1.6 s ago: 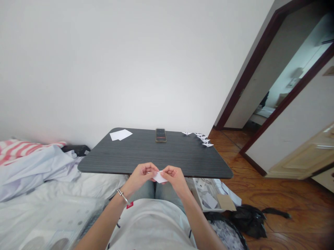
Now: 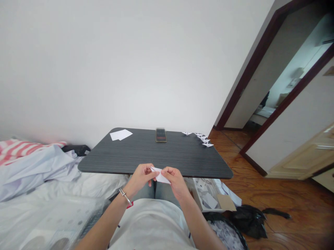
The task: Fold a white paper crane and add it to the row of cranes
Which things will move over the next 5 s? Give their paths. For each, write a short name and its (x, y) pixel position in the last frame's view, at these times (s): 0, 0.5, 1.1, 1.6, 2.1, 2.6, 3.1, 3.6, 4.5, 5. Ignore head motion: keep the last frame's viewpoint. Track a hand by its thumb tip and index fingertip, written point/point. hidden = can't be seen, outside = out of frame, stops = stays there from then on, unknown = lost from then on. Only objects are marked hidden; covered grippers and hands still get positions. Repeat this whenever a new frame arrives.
left hand: (161, 173)/(157, 176) (162, 173)/(158, 177) (161, 171)/(157, 174) (160, 168)/(158, 176) (161, 171)/(158, 177) (156, 167)/(155, 172) (159, 170)/(155, 176) (157, 169)/(154, 174) (158, 172)/(156, 176) (160, 172)/(157, 177)

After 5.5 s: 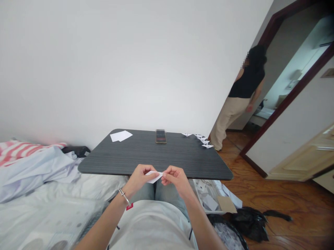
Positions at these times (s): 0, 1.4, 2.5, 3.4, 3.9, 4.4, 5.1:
right hand: (163, 174)/(164, 176) (165, 170)/(162, 176) stops

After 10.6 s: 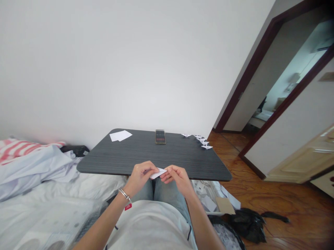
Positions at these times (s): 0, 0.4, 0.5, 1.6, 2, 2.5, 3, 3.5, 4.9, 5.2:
left hand: (157, 170)/(158, 174) (158, 171)/(158, 174) (158, 171)/(157, 173) (159, 172)/(158, 173) (155, 169)/(156, 166) (158, 171)/(160, 168) (160, 173)/(161, 168) (155, 168)/(157, 164) (152, 165)/(156, 162) (158, 175)/(158, 171)
right hand: (167, 168)/(163, 172) (164, 171)/(164, 175) (165, 170)/(164, 175) (161, 172)/(163, 177) (164, 171)/(165, 175) (160, 173)/(163, 177) (160, 173)/(162, 177) (162, 174)/(163, 177) (164, 170)/(165, 176) (165, 169)/(166, 175)

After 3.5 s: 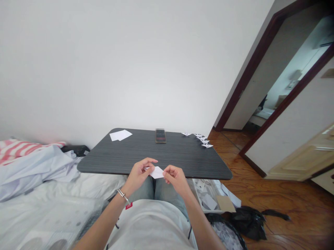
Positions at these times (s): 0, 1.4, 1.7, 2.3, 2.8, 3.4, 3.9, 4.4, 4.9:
partly folded white origami paper: (158, 172) (158, 168) stops
left hand: (156, 167)/(157, 163) (152, 165)/(156, 162) (158, 174)/(159, 170) (158, 171)/(158, 173) (159, 171)/(158, 172) (159, 169)/(157, 172) (159, 170)/(155, 171) stops

